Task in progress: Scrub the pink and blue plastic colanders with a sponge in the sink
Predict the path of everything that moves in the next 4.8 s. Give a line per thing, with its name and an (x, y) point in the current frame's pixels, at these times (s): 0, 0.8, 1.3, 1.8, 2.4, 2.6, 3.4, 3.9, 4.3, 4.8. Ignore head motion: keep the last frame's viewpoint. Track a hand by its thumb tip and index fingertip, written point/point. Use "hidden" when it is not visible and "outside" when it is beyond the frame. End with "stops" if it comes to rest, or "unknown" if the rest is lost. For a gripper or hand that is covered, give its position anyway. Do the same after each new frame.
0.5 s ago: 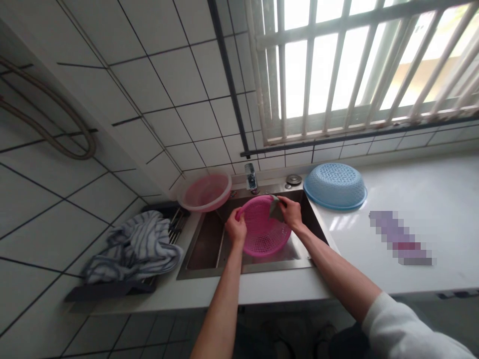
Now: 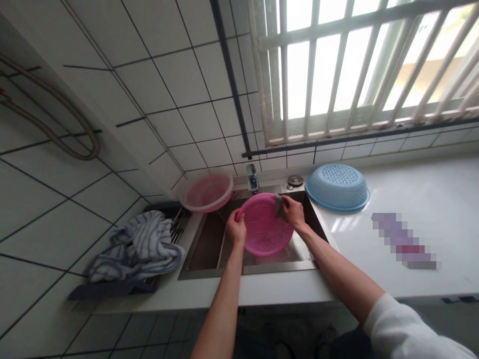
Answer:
pink plastic colander: (265, 225) (267, 239) (267, 238) (266, 233) (267, 229) (268, 238) (269, 235) (271, 227) (271, 241) (269, 241)
green scrubbing cloth: (279, 206) (261, 214) (263, 211) (271, 211) (278, 205) (264, 213) (272, 205) (280, 202) (264, 211) (265, 214)
left hand: (244, 214)/(244, 210) (256, 216)/(259, 210) (251, 214)/(254, 209) (247, 213)/(248, 208) (248, 212)/(249, 207) (254, 214)/(257, 209) (252, 213)/(254, 209) (250, 217)/(248, 207) (256, 216)/(259, 210) (254, 215)/(254, 213)
right hand: (282, 205)/(278, 198) (271, 213)/(262, 208) (272, 210)/(265, 204) (276, 207)/(269, 201) (279, 206)/(274, 200) (271, 211)/(264, 206) (277, 208)/(270, 203) (286, 204)/(280, 198) (275, 211)/(265, 207) (273, 210)/(267, 206)

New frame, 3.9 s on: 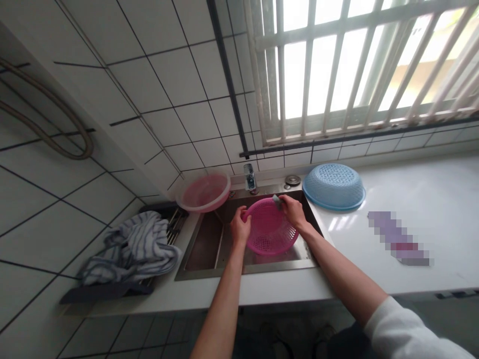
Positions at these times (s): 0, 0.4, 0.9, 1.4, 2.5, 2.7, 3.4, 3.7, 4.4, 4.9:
pink plastic colander: (269, 226) (269, 240) (267, 240) (263, 231) (267, 235) (264, 233) (268, 226) (267, 234) (261, 233) (262, 231)
green scrubbing cloth: (278, 201) (262, 211) (263, 213) (272, 210) (272, 204) (270, 211) (277, 202) (271, 209) (271, 213) (274, 208)
left hand: (248, 216)/(246, 207) (254, 216)/(257, 210) (252, 214)/(252, 213) (245, 213)/(245, 212) (249, 214)/(249, 214) (245, 214)/(244, 213) (247, 217)/(246, 208) (250, 215)/(253, 207) (243, 214)/(244, 209) (242, 213)/(243, 209)
right hand: (284, 204)/(278, 198) (272, 211)/(263, 206) (271, 210)/(265, 205) (275, 206)/(270, 201) (275, 207)/(270, 203) (274, 207)/(269, 202) (282, 203)/(277, 198) (276, 207)/(270, 202) stops

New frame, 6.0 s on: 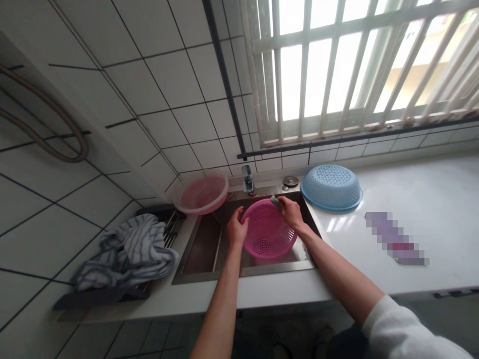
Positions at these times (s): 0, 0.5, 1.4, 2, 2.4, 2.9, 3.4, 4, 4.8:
pink plastic colander: (268, 228) (262, 236) (267, 231) (254, 232) (262, 235) (259, 232) (258, 235) (256, 231) (259, 228)
green scrubbing cloth: (276, 203) (268, 213) (268, 209) (267, 216) (283, 202) (280, 209) (265, 211) (253, 221) (252, 224)
left hand: (247, 218)/(244, 208) (244, 215)/(245, 210) (243, 211)/(247, 223) (241, 219)/(242, 220) (252, 229)/(256, 218) (251, 225)/(255, 216) (248, 214)/(253, 221) (244, 212)/(248, 220) (240, 209)/(244, 220)
right hand: (282, 205)/(276, 199) (272, 210)/(266, 204) (272, 209)/(269, 205) (273, 202)/(268, 204) (295, 189)/(282, 194) (286, 194)/(276, 200) (263, 215)/(254, 212) (257, 223)/(250, 215) (255, 224)/(248, 218)

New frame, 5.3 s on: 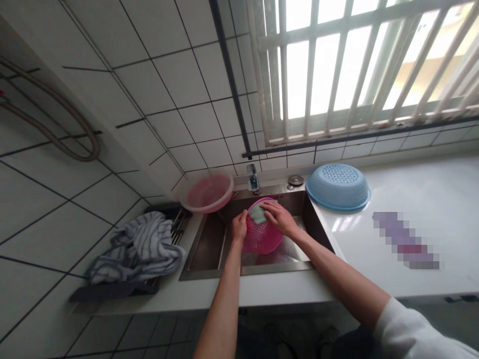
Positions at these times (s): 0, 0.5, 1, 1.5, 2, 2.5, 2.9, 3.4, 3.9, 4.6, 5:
green scrubbing cloth: (259, 213) (259, 214) (261, 211) (256, 217) (257, 217) (255, 213) (253, 222) (256, 217) (257, 214) stops
right hand: (265, 215)/(258, 209) (266, 215)/(259, 208) (267, 211)/(264, 204) (258, 226)/(250, 219) (262, 219)/(255, 210) (261, 220)/(254, 212) (257, 229)/(249, 224) (263, 218)/(255, 212) (259, 225)/(248, 217) (266, 215)/(257, 208) (268, 214)/(257, 206)

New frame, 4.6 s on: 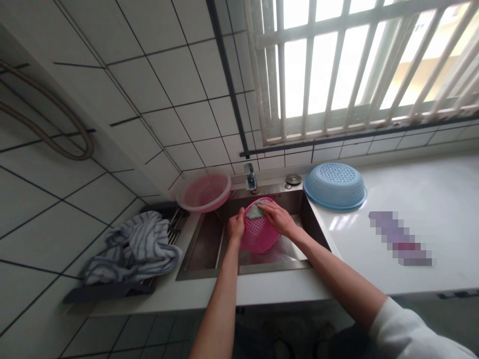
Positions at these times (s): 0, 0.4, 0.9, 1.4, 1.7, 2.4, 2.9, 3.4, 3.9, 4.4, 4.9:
green scrubbing cloth: (256, 211) (257, 214) (254, 213) (256, 212) (256, 210) (250, 220) (256, 214) (255, 212) (254, 220) (253, 215) (255, 216)
right hand: (263, 214)/(255, 208) (265, 214)/(254, 206) (257, 222)/(251, 213) (261, 217)/(254, 209) (263, 213)/(256, 206) (251, 232)/(242, 232) (257, 223)/(248, 218) (254, 225)/(246, 224) (254, 228)/(245, 222) (251, 231)/(243, 231) (253, 230)/(242, 226)

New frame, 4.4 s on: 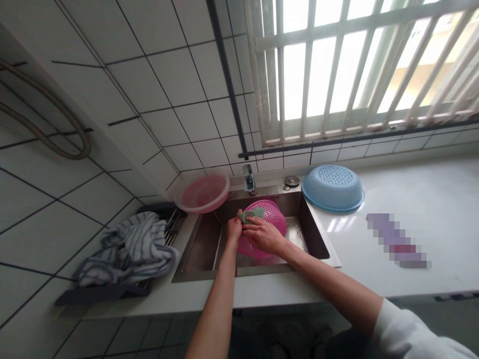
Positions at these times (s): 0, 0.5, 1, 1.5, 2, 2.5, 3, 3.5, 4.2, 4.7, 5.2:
green scrubbing cloth: (251, 216) (253, 217) (261, 220) (271, 221) (271, 213) (257, 216) (261, 209) (265, 212) (275, 217) (262, 214) (274, 212)
left hand: (242, 209)/(244, 223) (236, 209)/(240, 224) (241, 209)/(245, 224) (248, 210)/(249, 225) (250, 210)/(252, 221) (241, 210)/(245, 220) (244, 209)/(247, 219) (239, 208)/(242, 222) (232, 209)/(240, 222) (238, 209)/(242, 223) (232, 208)/(239, 222)
right hand: (250, 233)/(241, 232) (251, 231)/(240, 228) (262, 216)/(258, 207) (267, 211)/(264, 208) (267, 210)/(262, 202) (257, 225)/(245, 214) (256, 221)/(246, 214) (261, 215)/(253, 207) (275, 202)/(270, 196) (251, 227)/(240, 220) (272, 204)/(265, 196)

